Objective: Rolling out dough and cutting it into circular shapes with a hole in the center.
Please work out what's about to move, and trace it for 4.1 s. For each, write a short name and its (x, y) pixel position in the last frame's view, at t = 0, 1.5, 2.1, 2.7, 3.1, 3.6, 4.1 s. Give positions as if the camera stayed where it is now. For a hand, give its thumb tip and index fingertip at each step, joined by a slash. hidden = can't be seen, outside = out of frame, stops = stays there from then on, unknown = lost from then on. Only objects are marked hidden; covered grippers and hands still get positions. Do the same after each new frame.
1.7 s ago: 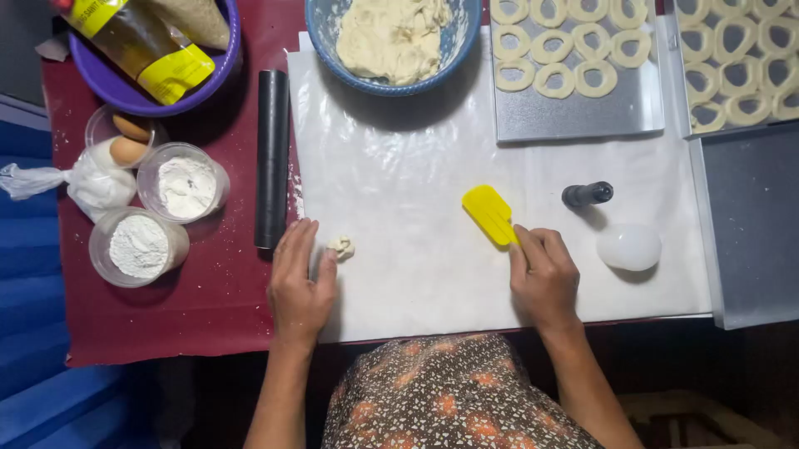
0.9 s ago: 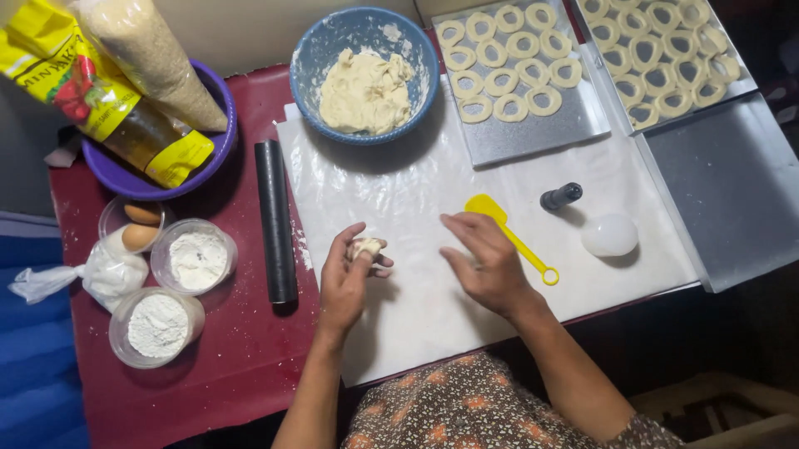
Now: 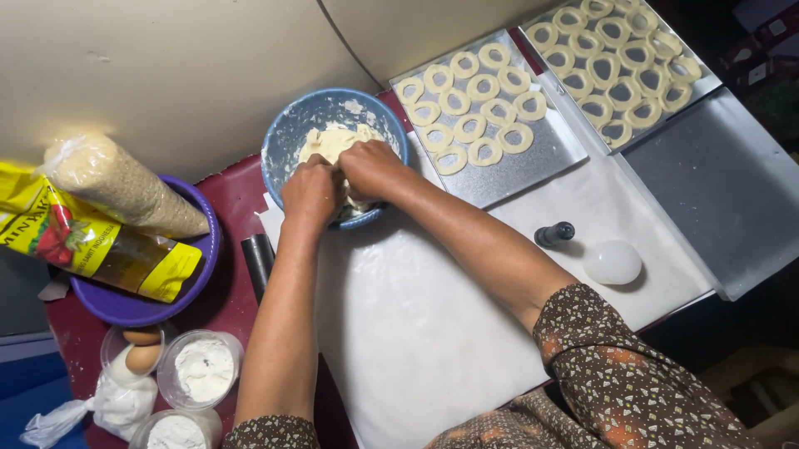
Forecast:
left hand: (341, 188)/(341, 183) (341, 177)/(333, 170) (390, 294)/(412, 265) (365, 294)/(389, 251) (381, 301)/(405, 264) (397, 304)/(422, 269) (405, 318)/(427, 277)
right hand: (359, 185)/(353, 180) (382, 213)/(364, 190) (374, 289)/(372, 247) (375, 353)/(378, 275) (400, 360)/(403, 285) (397, 366)/(390, 287) (416, 328)/(414, 265)

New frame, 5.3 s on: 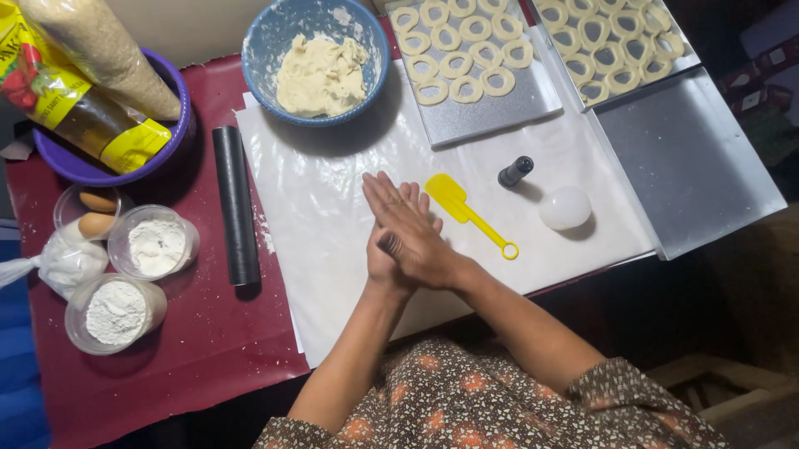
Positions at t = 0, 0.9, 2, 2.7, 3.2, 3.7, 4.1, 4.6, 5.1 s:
small piece of dough: hidden hidden hidden (406, 237) (411, 255) (399, 241) (402, 251) (411, 253) (400, 249)
left hand: (373, 205)/(406, 183) (393, 217)/(421, 198) (372, 209)/(396, 192) (403, 244)/(403, 234) (399, 248)/(413, 254) (391, 241)/(395, 236) (382, 224)/(386, 236) (390, 232)/(399, 237) (389, 241)/(398, 244)
right hand: (386, 234)/(375, 183) (387, 209)/(392, 168) (389, 242)/(389, 195) (408, 245)/(404, 236) (417, 240)/(413, 246) (411, 246)/(408, 242) (408, 267)/(408, 267) (418, 232)/(414, 244) (409, 254)/(407, 249)

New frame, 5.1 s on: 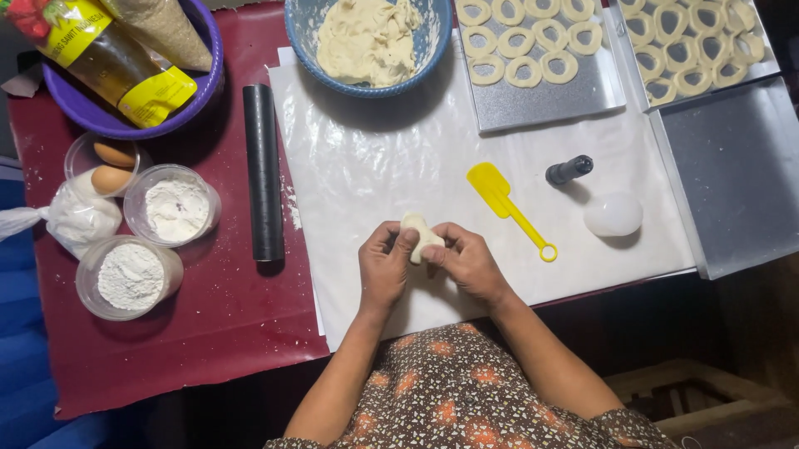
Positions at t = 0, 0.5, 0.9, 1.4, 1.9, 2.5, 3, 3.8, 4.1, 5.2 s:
small piece of dough: (421, 237) (417, 245) (421, 244) (412, 249) (413, 247) (414, 248) (404, 230) (411, 228) stops
black rolling pin: (263, 173) (263, 173) (263, 173) (263, 173) (263, 173) (263, 173) (263, 173) (245, 173) (247, 177) (396, 238)
left hand: (411, 229)/(419, 231) (414, 228)/(416, 226) (406, 231)/(414, 243) (387, 225)/(400, 239) (399, 223)/(405, 237) (395, 222)/(403, 235) (397, 221)/(383, 205) (298, 206)/(262, 181) (272, 212)/(236, 189) (401, 261)/(372, 218)
right hand: (431, 244)/(427, 237) (429, 241)/(422, 223) (434, 242)/(427, 233) (425, 241)/(414, 239) (417, 245)/(412, 236) (416, 217)/(411, 224) (412, 210)/(415, 208) (414, 214)/(420, 210) (423, 213)/(427, 207) (426, 251)/(459, 199)

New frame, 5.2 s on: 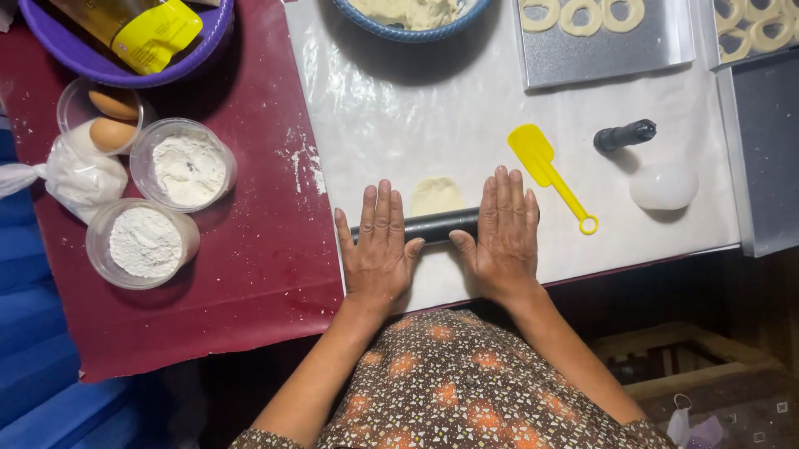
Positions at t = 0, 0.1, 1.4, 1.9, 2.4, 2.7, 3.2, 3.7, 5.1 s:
black rolling pin: (437, 227) (438, 230) (445, 164) (452, 223) (478, 183) (473, 157) (455, 160) (415, 228) (417, 249)
left hand: (422, 240)/(394, 192) (421, 249)/(397, 202) (426, 191)/(427, 149) (439, 238)/(454, 194) (470, 137)/(451, 122) (460, 93)/(435, 111) (433, 184)/(434, 141) (411, 251)/(386, 216) (395, 276)/(373, 239)
right hand: (452, 231)/(492, 177) (455, 245)/(494, 190) (458, 149)/(474, 137) (460, 252)/(479, 214) (495, 157)/(527, 127) (507, 108)/(539, 94) (480, 180)/(485, 142) (436, 231)/(430, 182) (460, 270)/(465, 222)

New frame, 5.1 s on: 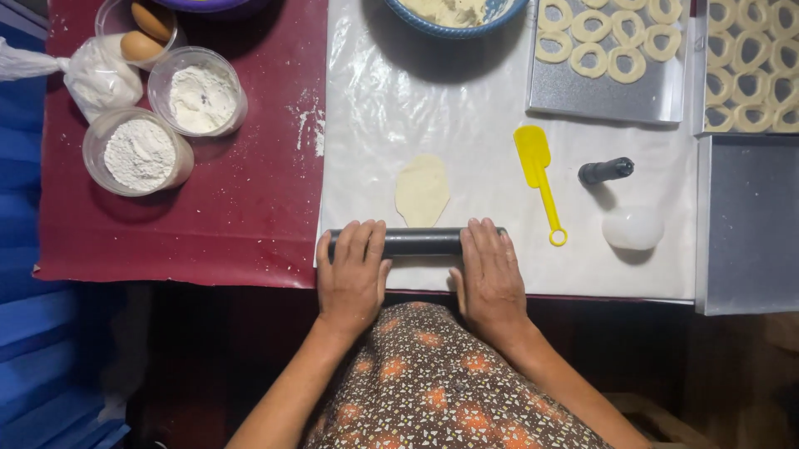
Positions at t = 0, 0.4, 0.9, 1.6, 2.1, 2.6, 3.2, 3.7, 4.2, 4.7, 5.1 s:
black rolling pin: (418, 242) (427, 181) (417, 169) (426, 230) (429, 242) (446, 161) (446, 225) (444, 227) (452, 165) (444, 224) (434, 243)
left hand: (389, 265)/(378, 222) (402, 209)/(388, 173) (385, 153)/(363, 126) (402, 255)/(381, 216) (398, 239)/(401, 202) (420, 171)/(416, 135) (420, 240)/(408, 187) (417, 253)/(404, 199) (438, 122)/(413, 69) (419, 237)/(403, 183) (396, 273)/(395, 231)
right hand: (452, 274)/(469, 228) (471, 191)/(472, 162) (431, 125)/(460, 81) (449, 267)/(489, 215) (469, 282)/(479, 253) (473, 159)/(494, 149) (469, 257)/(512, 218) (464, 273)/(506, 230) (476, 150)/(517, 112) (457, 268)/(504, 223) (469, 294)/(498, 255)

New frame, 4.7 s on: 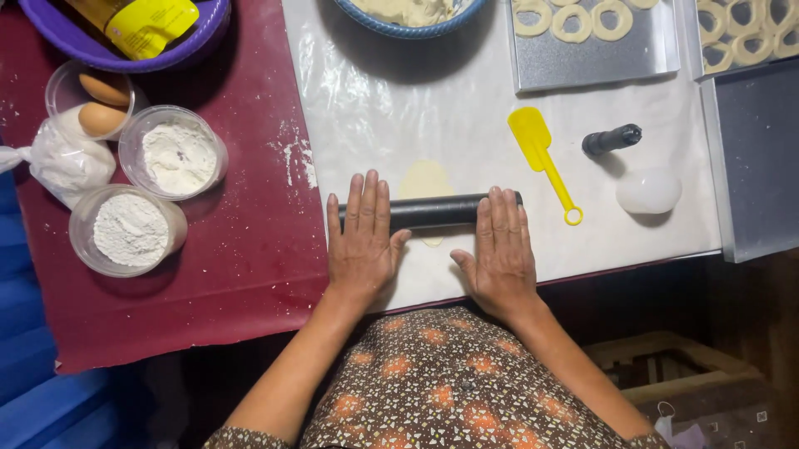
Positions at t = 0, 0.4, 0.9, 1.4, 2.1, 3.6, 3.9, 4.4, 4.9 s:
black rolling pin: (429, 211) (424, 231) (432, 253) (277, 157) (275, 122) (282, 130) stops
translucent white plastic cup: (648, 191) (648, 191) (648, 191) (648, 191) (636, 198) (406, 206) stops
left hand: (408, 229)/(380, 180) (394, 268)/(383, 229) (390, 281)/(389, 245) (299, 213)/(255, 184) (308, 191)/(251, 161) (376, 212)/(358, 183) stops
right hand: (451, 250)/(487, 196) (468, 272)/(488, 229) (483, 279)/(494, 246) (622, 184)/(629, 165) (609, 207)/(662, 162) (426, 227)/(402, 173) (430, 216)/(416, 155) (435, 228)/(396, 178) (438, 224)/(398, 187)

